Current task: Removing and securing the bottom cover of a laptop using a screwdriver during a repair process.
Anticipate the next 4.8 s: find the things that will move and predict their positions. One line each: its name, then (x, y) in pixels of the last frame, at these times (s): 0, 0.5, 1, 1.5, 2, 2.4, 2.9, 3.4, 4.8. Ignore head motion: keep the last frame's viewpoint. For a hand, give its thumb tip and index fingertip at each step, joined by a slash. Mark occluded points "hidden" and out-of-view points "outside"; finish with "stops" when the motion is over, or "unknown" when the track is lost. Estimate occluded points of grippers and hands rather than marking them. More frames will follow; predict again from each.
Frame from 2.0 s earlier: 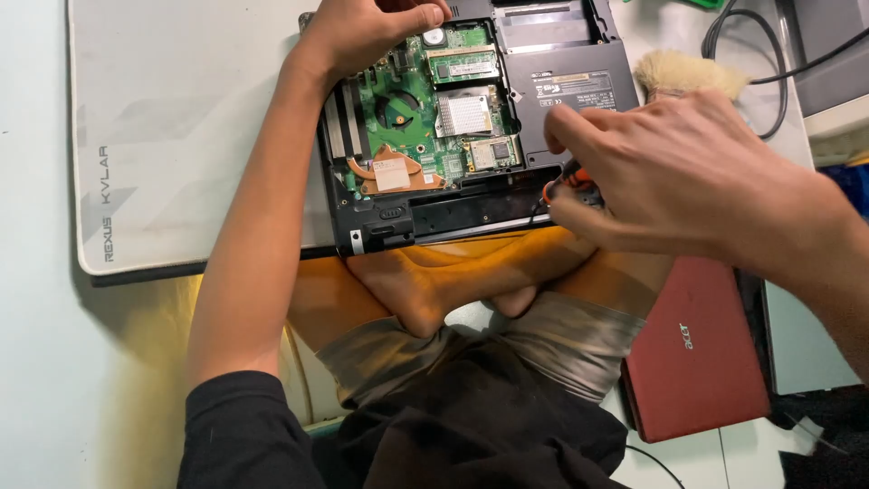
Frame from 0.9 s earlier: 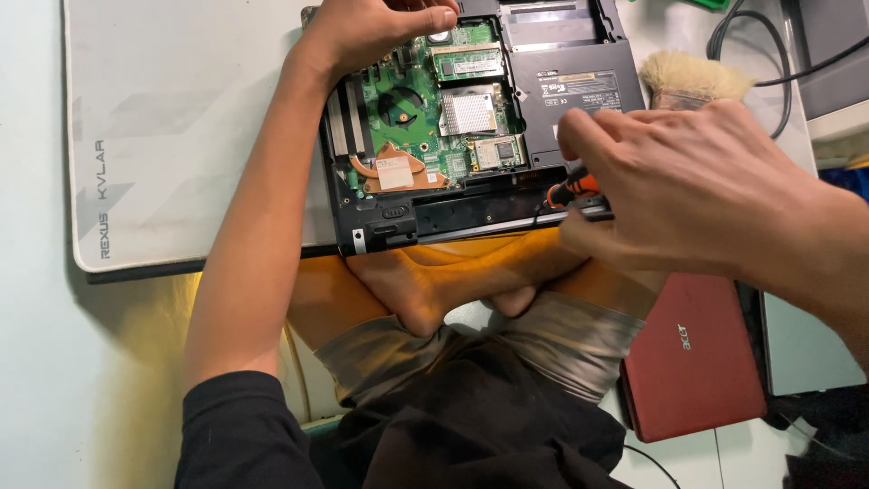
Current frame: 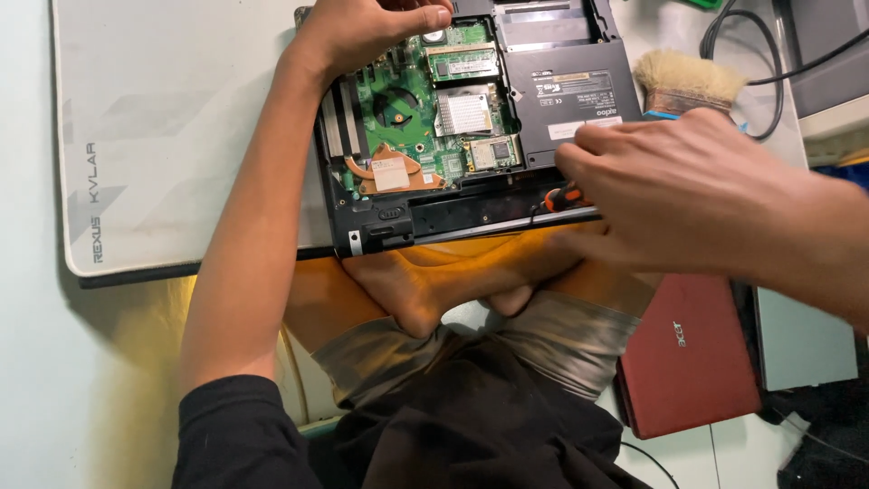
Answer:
black Axioo laptop: (478, 105) (475, 116) (475, 124) (476, 127) (473, 131) (477, 114) (476, 123) stops
orange and black screwdriver: (568, 196) (564, 215) (561, 215) (557, 215) (575, 214) (509, 8) (514, 40) (508, 43) (506, 43)
left hand: (451, 19)/(441, 13) (446, 27)/(440, 23) (439, 33)/(425, 41) (436, 34)/(424, 49) (442, 42)/(433, 35) (436, 12)/outside (439, 24)/(443, 11) (441, 37)/(442, 17) (436, 34)/(440, 5)
right hand: (552, 240)/(615, 180) (652, 223)/(587, 187) (643, 237)/(553, 202) (569, 222)/(588, 203) (590, 222)/(583, 201) (487, 27)/outside (495, 57)/(495, 25) stops

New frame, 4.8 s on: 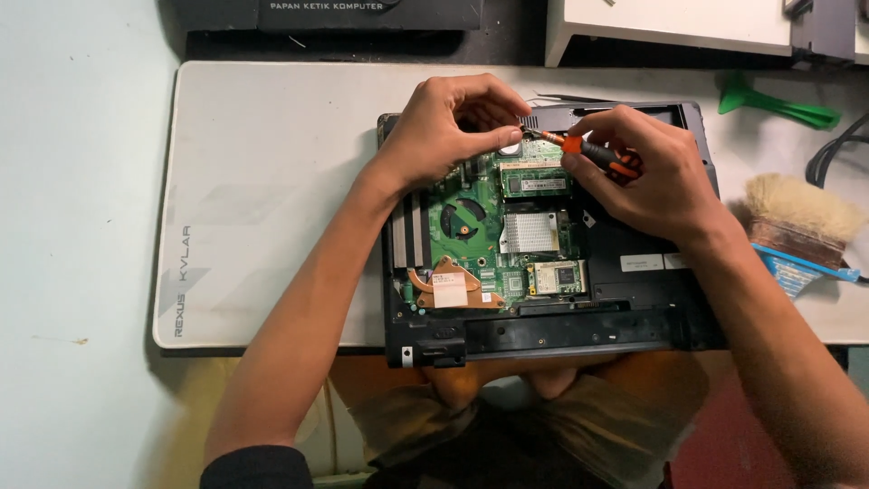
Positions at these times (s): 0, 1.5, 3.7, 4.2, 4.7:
black Axioo laptop: (549, 232) (549, 232) hidden hidden (550, 200)
orange and black screwdriver: (592, 153) (593, 150) (604, 324) (594, 320) (569, 320)
right hand: (573, 164)/(578, 133) (572, 159)/(579, 127) (598, 337)/(586, 319) (586, 326)/(586, 317) (577, 347)/(598, 296)

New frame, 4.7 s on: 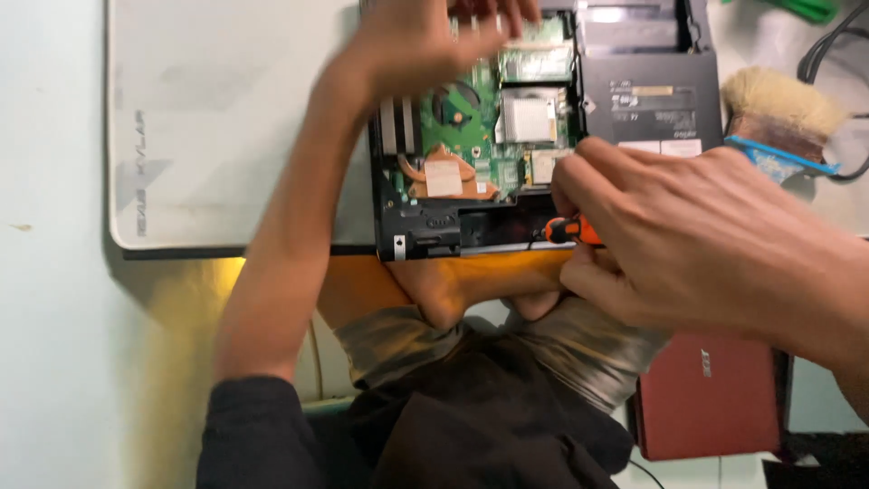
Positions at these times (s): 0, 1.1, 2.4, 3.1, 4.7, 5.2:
orange and black screwdriver: (573, 230) hidden (583, 202) (591, 228) (764, 150) (764, 150)
blue-handled paintbrush: (777, 133) (777, 133) (777, 133) (777, 133) (767, 157) (771, 111)
left hand: (507, 74)/(536, 63) (569, 269)/(586, 210) (545, 263)/(578, 210) (507, 227)/(531, 198) (465, 267)/(453, 186) (479, 279)/(466, 192)
right hand: (581, 256)/(603, 202) (540, 228)/(600, 211) (620, 247)/(580, 207) (622, 245)/(604, 215) (756, 223)/(746, 219) unknown

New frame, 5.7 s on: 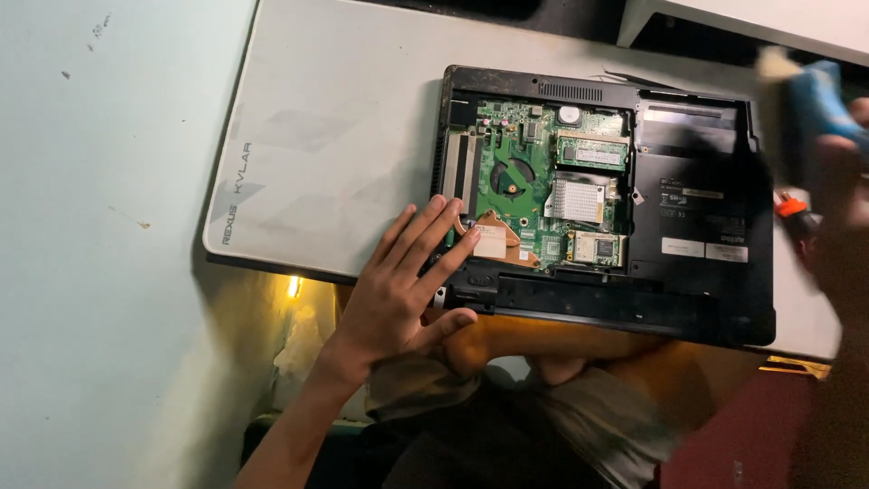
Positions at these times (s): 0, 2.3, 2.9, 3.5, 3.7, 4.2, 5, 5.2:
black Axioo laptop: (602, 204) (602, 204) (602, 204) (602, 204) (602, 204) (577, 348) (476, 272) (442, 366)
blue-handled paintbrush: (804, 115) (619, 125) (710, 198) (787, 259) (792, 246) stops
left hand: (483, 315)/(480, 231) (517, 254)/(507, 200) (513, 282)/(512, 207) (448, 334)/(489, 291) (450, 359)/(484, 313) (400, 466)/(402, 404) (319, 366)/(341, 298) outside/(215, 445)
right hand: (770, 128)/(803, 104) (715, 80)/(718, 78) unknown

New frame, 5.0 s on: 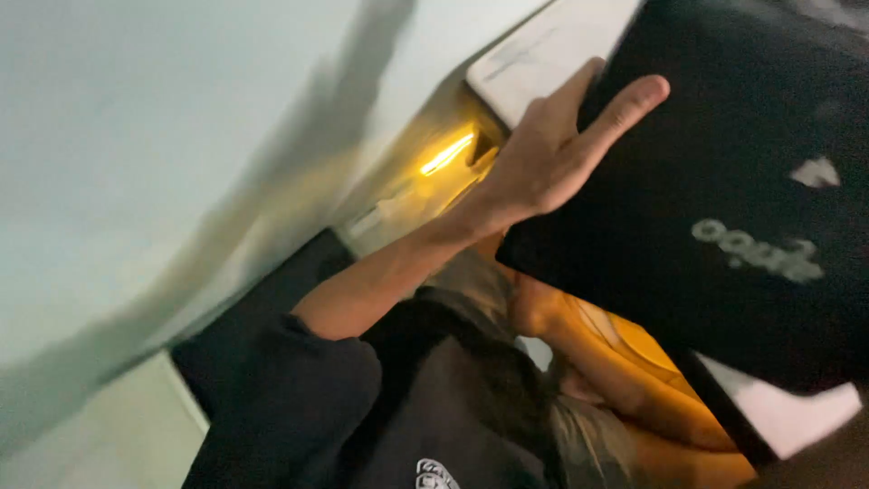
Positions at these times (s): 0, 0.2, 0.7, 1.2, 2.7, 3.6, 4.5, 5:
black Axioo laptop: (726, 190) (581, 264) (322, 329) (307, 356) hidden hidden hidden hidden
red Acer laptop with black underside: hidden hidden hidden hidden outside outside (858, 208) outside
left hand: (623, 112)/(630, 101) (393, 179)/(402, 165) (234, 331)/(223, 351) (229, 368)/(216, 385) outside outside (801, 115)/(739, 98) (741, 294)/(847, 204)

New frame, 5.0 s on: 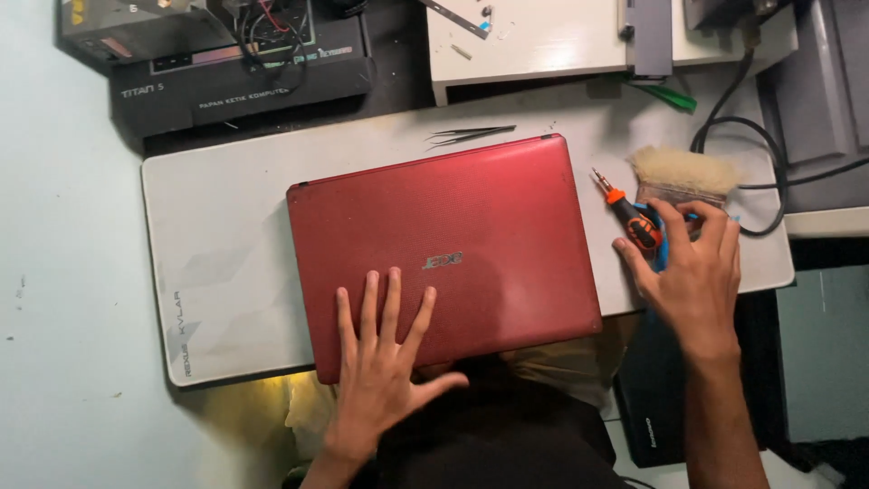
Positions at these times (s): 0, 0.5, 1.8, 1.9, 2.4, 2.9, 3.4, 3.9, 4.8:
orange and black screwdriver: (629, 215) (621, 205) (672, 261) (648, 267) (653, 277) (657, 286) (603, 247) (588, 222) (610, 213)
red Acer laptop with black underside: (443, 258) (460, 262) (482, 244) (478, 256) (449, 279) (435, 262) (433, 246) (440, 239) (441, 262)
left hand: (467, 388)/(426, 291) (451, 358)/(423, 283) (415, 272)/(293, 254) (402, 282)/(310, 284) (376, 371)/(392, 331) (399, 353)/(393, 316) (400, 336)/(375, 271) (403, 192)/(380, 143) (260, 192)/(271, 181)
right hand: (624, 243)/(652, 201) (602, 235)/(632, 193) (633, 265)/(667, 239) (629, 258)/(660, 242) (601, 289)/(598, 279) (650, 286)/(628, 260) (597, 263)/(581, 230) (590, 242)/(581, 216) (585, 225)/(583, 191)

